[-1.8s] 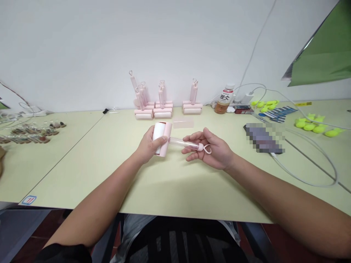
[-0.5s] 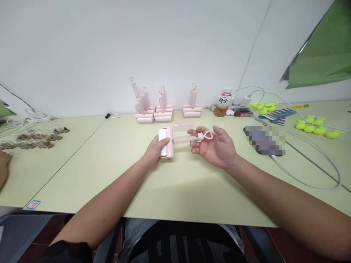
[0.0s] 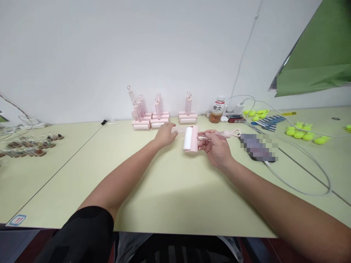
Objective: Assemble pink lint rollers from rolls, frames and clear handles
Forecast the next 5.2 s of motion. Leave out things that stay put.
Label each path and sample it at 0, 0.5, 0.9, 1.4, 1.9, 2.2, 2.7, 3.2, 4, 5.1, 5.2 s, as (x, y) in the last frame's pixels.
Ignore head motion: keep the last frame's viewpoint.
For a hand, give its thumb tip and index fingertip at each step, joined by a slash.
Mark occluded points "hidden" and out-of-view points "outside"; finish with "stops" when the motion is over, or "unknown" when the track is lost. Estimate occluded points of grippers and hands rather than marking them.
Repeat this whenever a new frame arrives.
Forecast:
pink lint roller: (200, 138) (194, 141) (187, 145) (186, 145) (184, 144) (184, 146) (142, 106) (146, 102) (144, 103) stops
clear roller cover: (180, 131) (167, 136) (171, 141) (172, 142) (177, 142) hidden hidden hidden hidden hidden hidden
clear roller cover: (188, 122) (188, 122) (188, 122) (188, 122) (188, 122) (188, 122) (188, 122) (188, 122) (186, 121) (171, 143) (167, 141)
pink roller frame: (188, 118) (188, 118) (188, 118) (188, 118) (188, 118) (188, 118) (188, 118) (188, 118) (187, 117) (186, 141) (192, 138)
clear roller handle: (188, 107) (188, 107) (188, 107) (188, 107) (188, 107) (188, 107) (188, 107) (188, 107) (188, 107) (201, 134) (209, 131)
pink heart loop handle cap: (189, 96) (189, 96) (189, 96) (189, 96) (189, 96) (189, 96) (189, 96) (189, 96) (189, 96) (211, 130) (219, 126)
left hand: (177, 132)/(176, 127) (166, 140)/(166, 137) (170, 143)/(171, 140) (172, 145)/(173, 142) (177, 148)/(176, 143) (190, 159)/(190, 149) (148, 101)/(146, 97) (147, 100)/(144, 94) (156, 107)/(154, 97) (177, 150)/(173, 141) (172, 149)/(166, 137)
right hand: (204, 133)/(205, 134) (197, 142)/(197, 138) (194, 148)/(193, 142) (195, 146)/(194, 142) (194, 145)/(192, 141) (187, 150)/(184, 140) (185, 154)/(183, 143) (183, 157)/(178, 151) (187, 128)/(186, 121) (192, 142)/(190, 131) (195, 140)/(195, 128)

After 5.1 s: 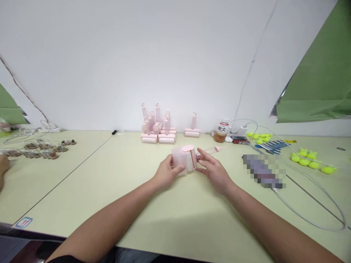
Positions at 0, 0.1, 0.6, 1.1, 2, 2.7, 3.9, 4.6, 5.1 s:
clear roller cover: (178, 159) (175, 156) (173, 157) (169, 158) stops
white adhesive roll: (187, 159) (192, 156) (192, 156) (178, 163) (187, 177) (188, 184) (170, 159) (177, 175) (178, 175)
pink roller frame: (194, 158) (199, 156) (199, 155) (186, 164) (196, 178) (193, 187) (184, 171) (195, 165) (195, 165)
clear roller handle: (207, 153) (215, 150) (214, 149) (193, 164) hidden hidden hidden (211, 164) (211, 164)
pink heart loop handle cap: (217, 149) (225, 147) (225, 146) hidden hidden hidden hidden (222, 162) (222, 162)
left hand: (183, 166)/(180, 157) (178, 165)/(173, 152) (167, 161)/(170, 152) (182, 171)/(179, 161) (192, 187)/(192, 170) (185, 184)/(189, 180) (179, 166)/(173, 157) (177, 182)/(179, 169) (178, 182)/(179, 171)
right hand: (199, 160)/(196, 148) (201, 157)/(202, 146) (200, 159)/(201, 147) (190, 170)/(189, 157) (191, 181)/(190, 176) (195, 187)/(196, 187) (194, 179)/(195, 180) (192, 179)/(185, 166) (191, 181)/(184, 171)

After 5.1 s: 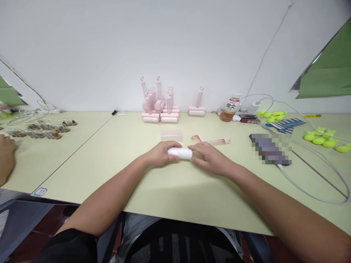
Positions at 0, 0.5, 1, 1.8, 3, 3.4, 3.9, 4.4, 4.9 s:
white adhesive roll: (180, 153) (180, 154) (172, 142) (179, 143) (152, 126) stops
round pink end cap: hidden (191, 153) (187, 158) (187, 159) (184, 158) (183, 158) (183, 157) (174, 148) hidden
left hand: (180, 159)/(182, 150) (178, 161)/(182, 151) (177, 145)/(173, 138) (182, 143)/(180, 139) (157, 132)/(151, 126) (164, 136)/(164, 130) (169, 139)/(171, 130) (172, 146)/(173, 146) (174, 147)/(175, 143)
right hand: (193, 159)/(186, 149) (194, 159)/(184, 150) (187, 161)/(184, 152) (184, 157)/(180, 148) (183, 161)/(179, 153) (183, 161)/(180, 153) (184, 162)/(180, 152) (188, 158)/(185, 145) (188, 154)/(184, 152)

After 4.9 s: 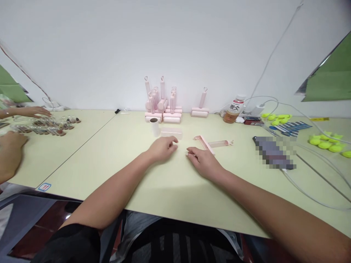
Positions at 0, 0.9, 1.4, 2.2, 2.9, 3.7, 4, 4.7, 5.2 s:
pink roller frame: (205, 144) (205, 145) (207, 145) (192, 153) (190, 153) (188, 150) (188, 158) (185, 161) (172, 134)
clear roller handle: (218, 144) (218, 144) (220, 144) (201, 151) (200, 152) (198, 151) (198, 159) (214, 138) (187, 163)
left hand: (176, 146)/(177, 143) (192, 162)/(183, 147) (182, 152)/(178, 142) (194, 150)/(192, 152) (195, 152)/(191, 152) (194, 150)/(191, 147) (194, 158)/(197, 155) (192, 165)/(192, 165) (169, 132)/(170, 130)
right hand: (189, 154)/(185, 152) (208, 141)/(204, 139) (215, 147)/(209, 141) (196, 153)/(190, 150) (194, 154)/(186, 150) (193, 155)/(190, 146) (195, 164)/(194, 165) (208, 141)/(207, 142) (188, 161)/(180, 157)

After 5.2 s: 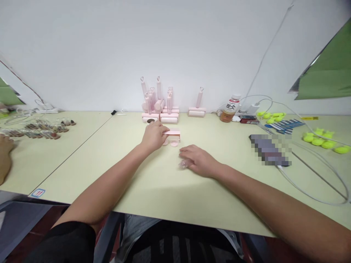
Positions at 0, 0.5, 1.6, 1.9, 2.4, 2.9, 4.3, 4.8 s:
clear roller handle: (185, 164) (158, 162) (160, 160) (160, 159) (181, 160) (186, 157) (175, 141) (142, 122)
left hand: (166, 133)/(168, 131) (170, 134)/(170, 134) (169, 138)/(165, 141) (168, 133)/(167, 136) (179, 155)/(176, 158) (191, 160)/(186, 160) (172, 139)/(167, 141) (152, 128)/(147, 129)
right hand: (187, 162)/(178, 158) (161, 162)/(156, 150) (159, 163)/(159, 156) (161, 162)/(163, 160) (181, 165)/(182, 165) (189, 152)/(191, 165) unknown

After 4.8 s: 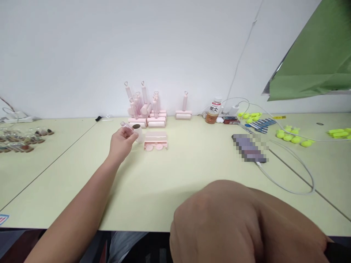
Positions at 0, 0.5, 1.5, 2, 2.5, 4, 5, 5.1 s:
clear roller handle: (127, 128) (135, 140) (139, 138) (140, 135) (141, 135) hidden hidden hidden
pink heart loop handle cap: hidden (173, 243) (142, 122) (139, 126) (139, 126) (139, 126) hidden hidden
pink lint roller: (184, 109) (184, 109) (184, 109) (184, 109) (184, 109) (189, 108) (135, 134) (137, 135)
clear roller cover: (183, 117) (183, 117) (183, 117) (183, 117) (183, 117) (191, 119) (180, 135) (178, 136)
left hand: (138, 134)/(133, 135) (139, 142)/(135, 142) (143, 144)/(139, 143) (144, 143)/(141, 141) (143, 145)/(141, 140) (154, 143)/(155, 136) (136, 128)/(136, 139) (140, 130)/(139, 141)

